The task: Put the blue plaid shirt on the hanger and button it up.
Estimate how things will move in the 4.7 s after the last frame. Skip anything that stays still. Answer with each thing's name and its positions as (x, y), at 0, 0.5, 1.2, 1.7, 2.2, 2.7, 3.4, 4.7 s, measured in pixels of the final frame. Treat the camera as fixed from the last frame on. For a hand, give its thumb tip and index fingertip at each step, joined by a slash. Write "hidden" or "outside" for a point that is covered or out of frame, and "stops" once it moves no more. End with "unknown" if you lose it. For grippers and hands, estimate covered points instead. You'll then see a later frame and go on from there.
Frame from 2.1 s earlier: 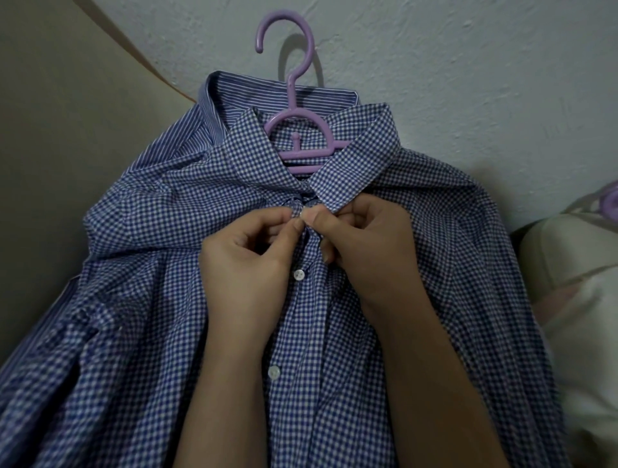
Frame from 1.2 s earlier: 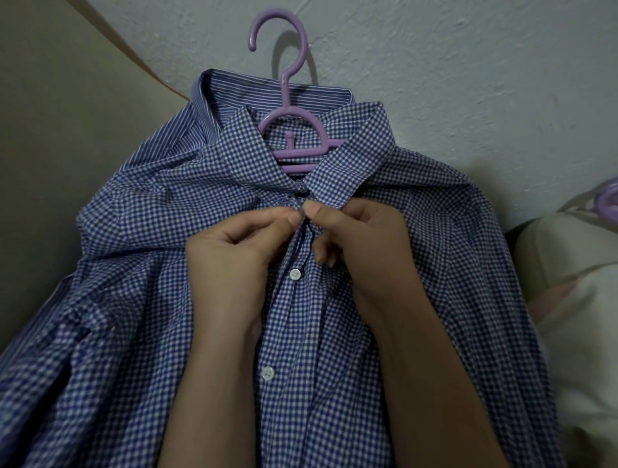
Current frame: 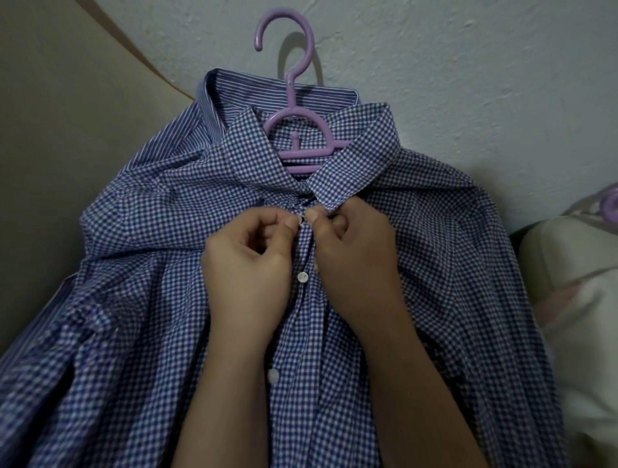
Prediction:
blue plaid shirt: (306, 326) (304, 339) (302, 387) (300, 388) (297, 392) (291, 391) (288, 394) (284, 388)
left hand: (292, 217)/(296, 222) (262, 217)/(274, 213) (298, 305)/(276, 288) (267, 295)/(261, 302) (276, 299)/(272, 291) (268, 297)/(270, 288) (276, 298)/(282, 287) (294, 318)/(289, 313)
right hand: (313, 204)/(325, 234) (337, 214)/(350, 240) (304, 292)/(307, 288) (294, 303)/(311, 296) (298, 295)/(297, 294) (291, 300)/(286, 300) (304, 298)/(297, 297) (313, 303)/(304, 302)

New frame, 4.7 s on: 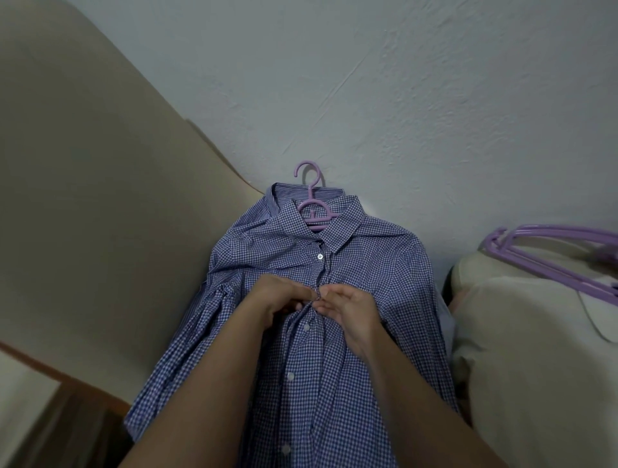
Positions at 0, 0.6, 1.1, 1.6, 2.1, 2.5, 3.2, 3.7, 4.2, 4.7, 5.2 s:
blue plaid shirt: (309, 333) (310, 336) (311, 337) (301, 346) (306, 347) (305, 354) (306, 352) (309, 356) (306, 354) (307, 355) (302, 364)
left hand: (314, 299)/(311, 298) (312, 294)/(314, 297) (307, 290)/(309, 294) (294, 329)/(297, 330) (292, 315)/(287, 322) (296, 323)/(298, 328) (289, 327)/(289, 327) (296, 334)/(299, 333) (303, 338)/(301, 331) (297, 335)/(301, 331) (283, 387)/(292, 379)
right hand: (323, 290)/(319, 291) (323, 294)/(323, 292) (324, 288)/(326, 285) (312, 334)/(305, 329) (314, 333)/(307, 343) (306, 338)/(304, 340) (305, 337)/(305, 340) (306, 338)/(305, 338) (312, 337)/(308, 337) (310, 335)/(305, 341) (310, 356)/(301, 361)

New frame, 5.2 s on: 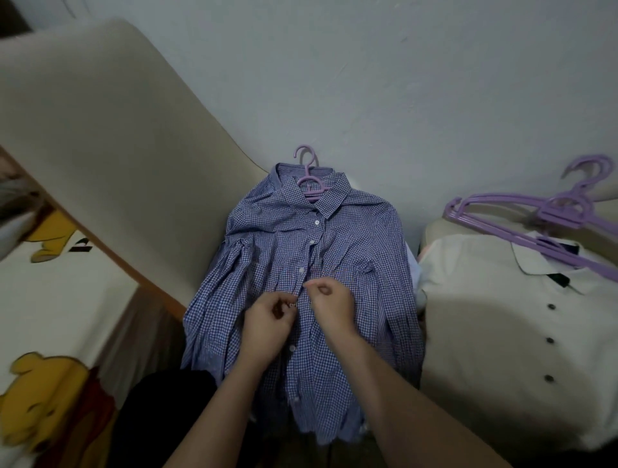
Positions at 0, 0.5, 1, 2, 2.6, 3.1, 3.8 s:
right hand: (309, 284)/(302, 286) (298, 305)/(296, 308) (302, 311)/(300, 312) (294, 308)/(296, 308) (303, 311)/(300, 310) (293, 295)/(300, 311) (303, 305)/(296, 309)

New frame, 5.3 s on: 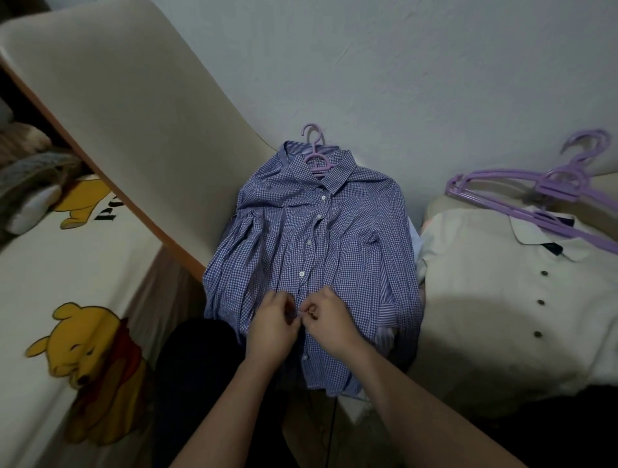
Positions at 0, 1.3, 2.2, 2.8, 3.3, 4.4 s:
left hand: (298, 317)/(293, 309) (293, 297)/(289, 283) (308, 293)/(299, 287) (301, 305)/(292, 310) (301, 313)/(293, 315) (295, 312)/(300, 313)
right hand: (303, 312)/(301, 312) (317, 299)/(313, 304) (318, 309)/(316, 309) (309, 310)/(312, 311) (305, 312)/(307, 315) (309, 313)/(303, 317)

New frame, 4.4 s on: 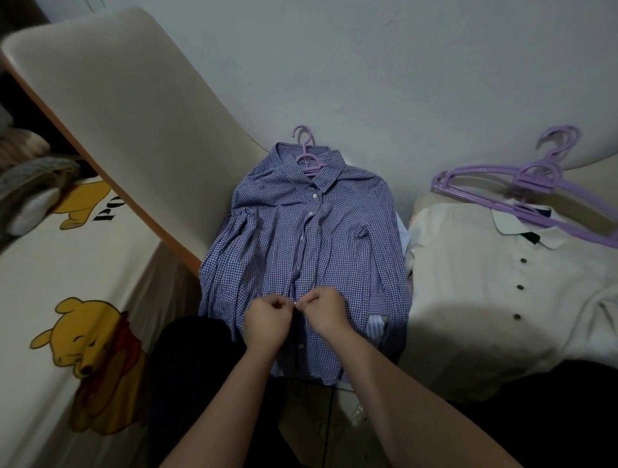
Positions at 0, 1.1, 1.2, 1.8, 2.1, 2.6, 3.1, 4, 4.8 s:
left hand: (289, 303)/(293, 305) (293, 301)/(294, 312) (291, 301)/(292, 315) (297, 303)/(294, 310) (287, 304)/(292, 309) (298, 331)/(288, 332) (286, 341)/(286, 341) (292, 356)/(292, 358) (293, 352)/(292, 351)
right hand: (302, 304)/(296, 308) (293, 291)/(302, 309) (293, 290)/(305, 307) (306, 295)/(305, 305) (307, 305)/(306, 308) (309, 336)/(306, 338) (298, 332)/(299, 334) (298, 343)/(294, 351) (299, 349)/(297, 361)

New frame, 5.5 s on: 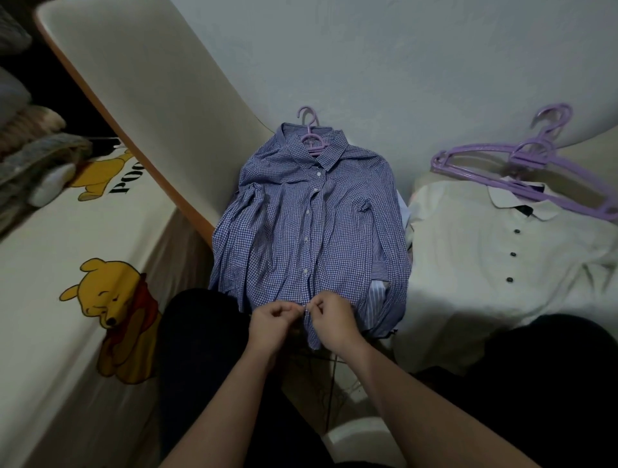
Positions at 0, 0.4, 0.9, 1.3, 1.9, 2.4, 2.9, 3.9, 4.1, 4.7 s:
left hand: (300, 311)/(304, 311) (305, 311)/(303, 314) (300, 307)/(301, 304) (308, 309)/(306, 307) (297, 305)/(299, 308) (301, 306)/(302, 310) (303, 307)/(300, 312) (305, 279)/(305, 266) (320, 224)/(312, 212) (324, 209)/(310, 196)
right hand: (313, 304)/(309, 311) (311, 303)/(311, 314) (303, 299)/(309, 316) (305, 298)/(306, 309) (301, 304)/(304, 313) (315, 310)/(307, 314) (313, 308)/(309, 315) (332, 264)/(328, 270) (341, 200)/(339, 215) (333, 139)/(335, 139)

